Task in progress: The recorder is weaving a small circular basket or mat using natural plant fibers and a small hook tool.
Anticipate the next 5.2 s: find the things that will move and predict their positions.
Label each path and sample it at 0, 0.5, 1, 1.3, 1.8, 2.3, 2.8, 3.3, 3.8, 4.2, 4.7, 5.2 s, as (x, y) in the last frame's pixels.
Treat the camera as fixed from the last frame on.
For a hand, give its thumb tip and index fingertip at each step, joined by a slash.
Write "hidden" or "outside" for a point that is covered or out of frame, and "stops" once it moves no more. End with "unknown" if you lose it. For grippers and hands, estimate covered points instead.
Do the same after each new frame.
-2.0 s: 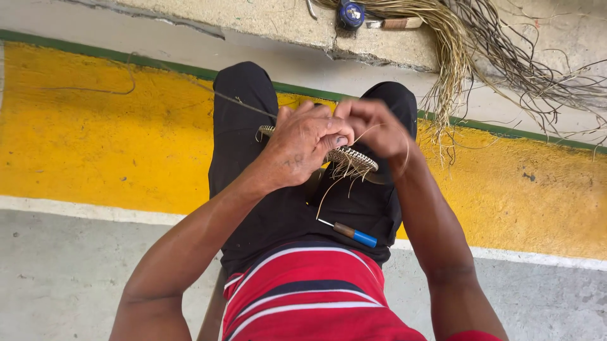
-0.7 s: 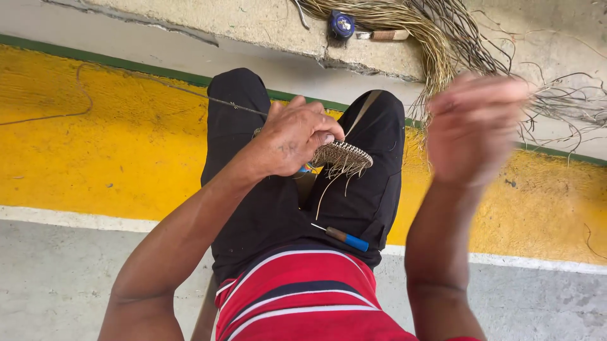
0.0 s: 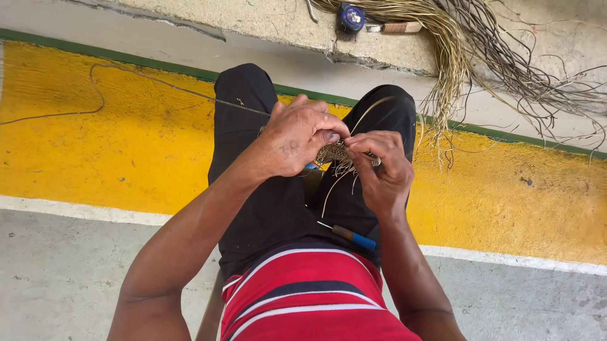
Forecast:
light tan fiber strand: (370, 107) (395, 116) (370, 138) (367, 138) (348, 80) (358, 102) (369, 95) (382, 110) (370, 123) (360, 127) (339, 78) (353, 76)
long dark fiber strand: (156, 81) (154, 77) (159, 78) (156, 77) (158, 74) (156, 77) (150, 81) (151, 83) (160, 98) (149, 75) (152, 86) (145, 83)
left hand: (335, 137)/(345, 138) (336, 139)/(347, 141) (337, 145)/(350, 145) (337, 143)/(349, 142) (335, 138)/(349, 141) (334, 135)/(341, 137) (336, 135)/(342, 137) (337, 135)/(344, 136) (334, 138)/(344, 136) (336, 136)/(345, 135) (334, 128)/(344, 129) (337, 129)/(341, 126)
right hand: (346, 151)/(353, 147) (350, 152)/(355, 147) (353, 106)/(354, 109) (352, 118)/(335, 124) (360, 10)/(367, 38) (446, 111)/(453, 98) (349, 151)/(355, 144) (346, 149)/(353, 140) (349, 120)/(344, 117) (348, 106)/(341, 116) outside/(356, 21) (374, 130)/(382, 114)

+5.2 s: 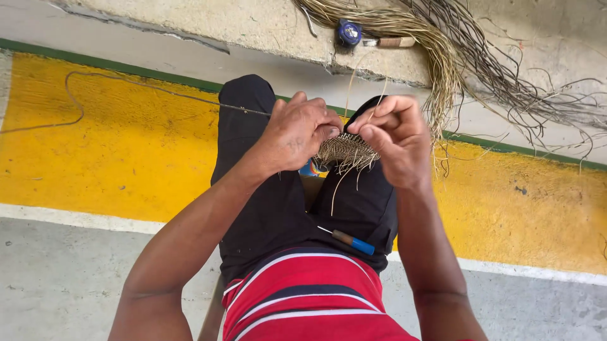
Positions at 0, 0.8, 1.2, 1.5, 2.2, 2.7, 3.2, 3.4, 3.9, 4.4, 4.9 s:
round woven fiber mat: (332, 151) (331, 150) (338, 152) (337, 148) (335, 147) (328, 115) (321, 130) (336, 151) (343, 163) (339, 173) (323, 173)
light tan fiber strand: (352, 81) (386, 104) (369, 126) (367, 127) (338, 99) (342, 93) (347, 85) (351, 80) (355, 91) (343, 117) (319, 110)
long dark fiber strand: (156, 88) (158, 98) (164, 97) (167, 94) (166, 95) (128, 98) (126, 84) (142, 41) (182, 81) (168, 74) (175, 75)
left hand: (337, 133)/(340, 130) (334, 134)/(343, 133) (337, 136)/(348, 133) (338, 133)/(348, 131) (338, 131)/(344, 129) (321, 80)/(330, 72) (327, 82)/(338, 81) (348, 122)/(357, 119) (355, 147)/(362, 132) (341, 153)/(340, 150) (325, 153)/(317, 154)
right hand: (372, 131)/(380, 117) (344, 144)/(349, 136) (353, 128)/(345, 124) (341, 130)/(333, 126) (336, 67)/(348, 87) (402, 75)/(375, 88) (386, 123)/(377, 118) (380, 135)/(373, 133) (371, 163)/(372, 148) (372, 171)/(369, 157) (358, 185)/(352, 176)

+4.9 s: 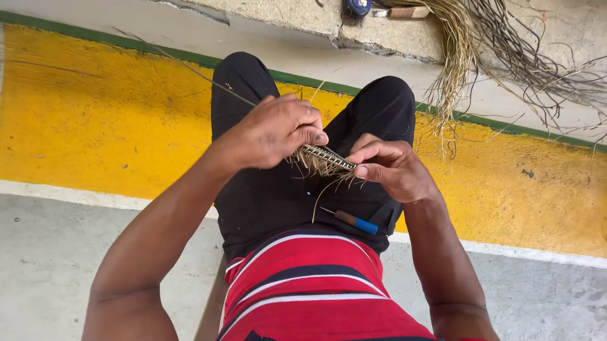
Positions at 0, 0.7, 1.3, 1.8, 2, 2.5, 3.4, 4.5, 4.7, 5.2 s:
round woven fiber mat: (321, 159) (333, 127) (327, 132) (327, 112) (334, 115) (329, 150) (328, 139) (330, 139) (326, 137) (325, 144)
light tan fiber strand: (317, 91) (340, 56) (327, 52) (317, 50) (339, 39) (337, 85) (341, 68) (351, 101) (377, 102) (378, 94)
long dark fiber strand: (161, 52) (134, 50) (149, 58) (170, 105) (168, 77) (190, 66) (161, 63) (149, 41) (155, 57) (158, 60)
left hand: (323, 137)/(314, 139) (325, 87)/(318, 88) (323, 102)/(321, 104) (316, 75)/(314, 83) (338, 72)/(333, 78) (329, 130)/(321, 134) (334, 109)/(324, 108) (336, 117)/(336, 116) (335, 117)/(338, 119) (331, 130)/(337, 130)
right hand: (357, 172)/(352, 162) (377, 105)/(365, 97) (360, 118)/(347, 108) (381, 103)/(377, 83) (383, 105)/(379, 93) (367, 160)/(351, 148) (366, 124)/(365, 126) (375, 68)/(371, 88) (487, 95)/(476, 91) (348, 144)/(353, 136)

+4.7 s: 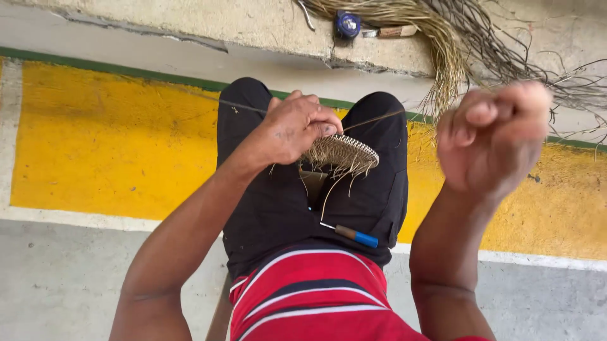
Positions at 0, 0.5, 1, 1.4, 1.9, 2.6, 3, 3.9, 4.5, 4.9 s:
light tan fiber strand: (375, 119) (376, 110) (373, 125) (382, 145) (354, 143) (353, 95) (365, 102) (366, 117) (341, 112) (339, 112)
long dark fiber strand: (166, 85) (169, 88) (166, 91) (172, 93) (168, 99) (159, 103) (167, 105) (162, 103) (176, 104) (173, 114)
left hand: (336, 133)/(339, 134) (333, 145)/(338, 144) (334, 145)/(340, 146) (335, 144)/(343, 144) (336, 140)/(343, 140) (332, 134)/(340, 126) (331, 141)/(337, 139) (330, 140)/(338, 139) (337, 142)/(344, 141) (337, 140)/(344, 138)
right hand: (478, 110)/(467, 106) (350, 158)/(354, 150) (342, 157)/(346, 150) (340, 146)/(333, 142) (340, 119)/(328, 128) (387, 25)/(372, 39) (359, 143)/(367, 125) (341, 151)/(344, 144) (343, 98)/(341, 100) (336, 85)/(347, 103)

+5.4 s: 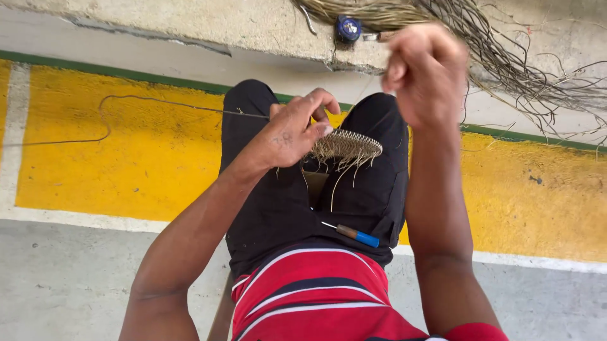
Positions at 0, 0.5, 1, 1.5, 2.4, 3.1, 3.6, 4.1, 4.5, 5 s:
light tan fiber strand: (360, 93) (366, 91) (358, 109) (355, 127) (343, 95) (351, 88) (350, 90) (348, 112) (343, 120) (334, 105)
long dark fiber strand: (161, 100) (166, 108) (170, 112) (167, 108) (167, 112) (160, 103) (165, 107) (167, 109) (181, 108) (185, 113)
right hand: (405, 42)/(392, 48) (356, 133)/(359, 123) (343, 141)/(344, 130) (340, 115)/(335, 113) (354, 41)/(349, 60) (348, 126)/(349, 118) (346, 127)/(347, 120) (351, 124)/(345, 123) (340, 108)/(337, 107) (337, 74)/(351, 93)

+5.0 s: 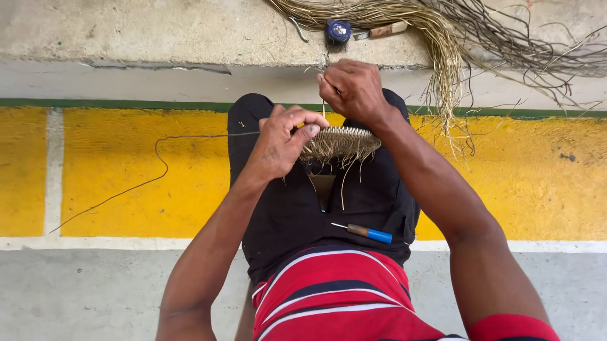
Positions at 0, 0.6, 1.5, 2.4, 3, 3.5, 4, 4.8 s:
round woven fiber mat: (330, 144) (331, 140) (322, 170) (324, 163) (322, 161) stops
light tan fiber strand: (323, 108) (323, 113) (321, 124) (341, 143) (342, 117) (339, 125) (335, 139) (319, 96)
long dark fiber strand: (180, 137) (147, 93) (168, 116) (156, 114) (154, 118) (155, 123) (164, 124) (162, 125)
left hand: (321, 130)/(326, 126) (330, 105)/(342, 108) (323, 158)/(320, 158) (325, 149)/(329, 146) (324, 145)/(328, 141) (324, 144)/(328, 139) (325, 145)/(329, 143) (315, 141)/(327, 140)
right hand: (321, 78)/(339, 94) (351, 114)/(347, 111) (351, 175)/(343, 163) (360, 128)/(352, 136) (342, 145)/(344, 137) (331, 151)/(334, 143) (331, 141)/(323, 139) (324, 93)/(337, 107)

